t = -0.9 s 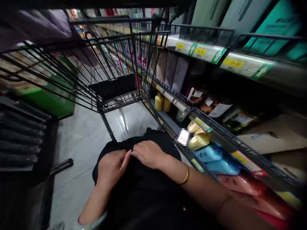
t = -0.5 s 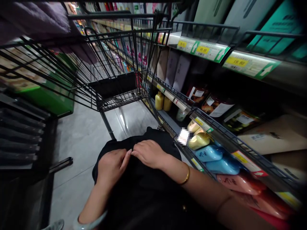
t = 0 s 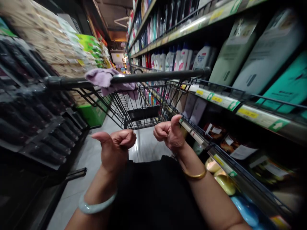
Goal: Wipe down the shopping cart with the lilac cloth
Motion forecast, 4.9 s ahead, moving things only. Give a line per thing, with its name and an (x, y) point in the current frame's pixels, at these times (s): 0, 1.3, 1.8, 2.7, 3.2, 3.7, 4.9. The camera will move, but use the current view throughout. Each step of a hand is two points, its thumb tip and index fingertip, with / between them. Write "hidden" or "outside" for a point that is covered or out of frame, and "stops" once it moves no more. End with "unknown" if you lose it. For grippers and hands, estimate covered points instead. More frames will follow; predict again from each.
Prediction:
lilac cloth: (109, 81) hidden (134, 105) (125, 87) (128, 88) (110, 93) (108, 94)
black wire shopping cart: (141, 105) (133, 103) (135, 107) (135, 107) (136, 107) (130, 108) (126, 111)
left hand: (95, 128)/(120, 146) (81, 50)/(87, 79) (93, 69)/(92, 84) (91, 64)/(91, 87) (87, 64)/(94, 88) (74, 67)/(82, 86) (55, 73)/(65, 89)

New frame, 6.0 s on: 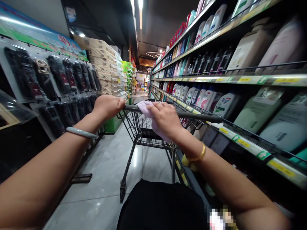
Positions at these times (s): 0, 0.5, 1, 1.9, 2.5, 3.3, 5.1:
lilac cloth: (150, 112) (157, 111) (168, 119) (169, 126) (189, 132) (167, 119) (161, 130)
black wire shopping cart: (153, 128) (156, 127) (155, 127) (148, 125) (155, 125) (154, 121) (165, 127)
left hand: (126, 99)/(117, 110) (155, 97)/(155, 99) (163, 101)/(152, 112) (142, 101)/(133, 111) (142, 100)/(136, 108) (167, 110)/(156, 123) (144, 120)/(139, 122)
right hand: (154, 114)/(146, 107) (161, 116)/(154, 108) (172, 117)/(165, 113) (169, 110)/(168, 110) (190, 112)/(186, 111) (168, 127)/(168, 119) (166, 126)/(168, 121)

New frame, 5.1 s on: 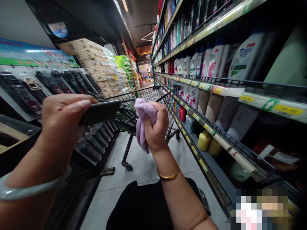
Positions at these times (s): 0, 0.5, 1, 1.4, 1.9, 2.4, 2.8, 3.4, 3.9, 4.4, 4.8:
lilac cloth: (143, 119) (147, 128) (143, 122) (147, 123) (146, 127) (145, 132) (142, 134) (147, 138) (142, 134) (140, 137) (144, 141)
black wire shopping cart: (141, 115) (138, 118) (137, 119) (141, 118) (142, 117) (141, 117) (141, 117) (139, 119) stops
left hand: (95, 111)/(96, 115) (69, 121)/(70, 119) (78, 112)/(93, 100) (128, 115)/(128, 121) (135, 115)/(132, 123) unknown
right hand: (150, 113)/(150, 105) (150, 118)/(149, 112) (144, 119)/(144, 114) (150, 119)/(150, 113) (150, 117)/(151, 112) (148, 120)/(149, 114) (147, 122)/(148, 116) (150, 125)/(151, 121) (143, 129)/(143, 125) (142, 130)/(143, 125) (146, 134)/(146, 131)

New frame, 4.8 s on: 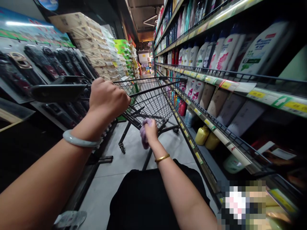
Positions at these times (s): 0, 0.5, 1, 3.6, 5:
lilac cloth: (144, 131) (143, 131) (151, 119) (120, 117) (131, 114)
black wire shopping cart: (141, 105) (142, 105) (142, 103) hidden (138, 113)
right hand: (147, 124)/(147, 121) (146, 119)/(147, 119) (158, 111)/(162, 108) (127, 114)/(122, 109) (138, 115)/(132, 111)

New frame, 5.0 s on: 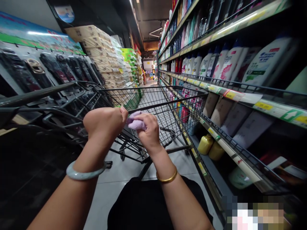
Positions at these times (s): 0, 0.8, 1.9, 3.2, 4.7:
lilac cloth: (135, 121) (150, 128) (152, 123) (164, 118) (142, 122)
right hand: (142, 123)/(137, 119) (156, 120)/(155, 115) (153, 118)/(156, 116) (151, 120)/(162, 113) (141, 125)/(143, 115)

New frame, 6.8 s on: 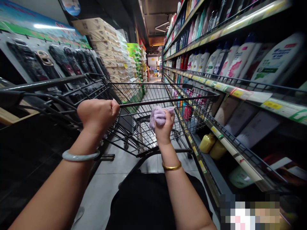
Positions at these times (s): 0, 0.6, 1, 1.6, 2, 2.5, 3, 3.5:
lilac cloth: (158, 117) (142, 123) (145, 124) (140, 129) (132, 132) (134, 136) (152, 125) (154, 123)
right hand: (153, 118)/(154, 109) (142, 124)/(142, 114) (144, 124)/(141, 118) (143, 128)/(141, 123) (135, 131)/(131, 126) (138, 133)/(134, 130) (152, 125)/(152, 120) (154, 124)/(156, 118)

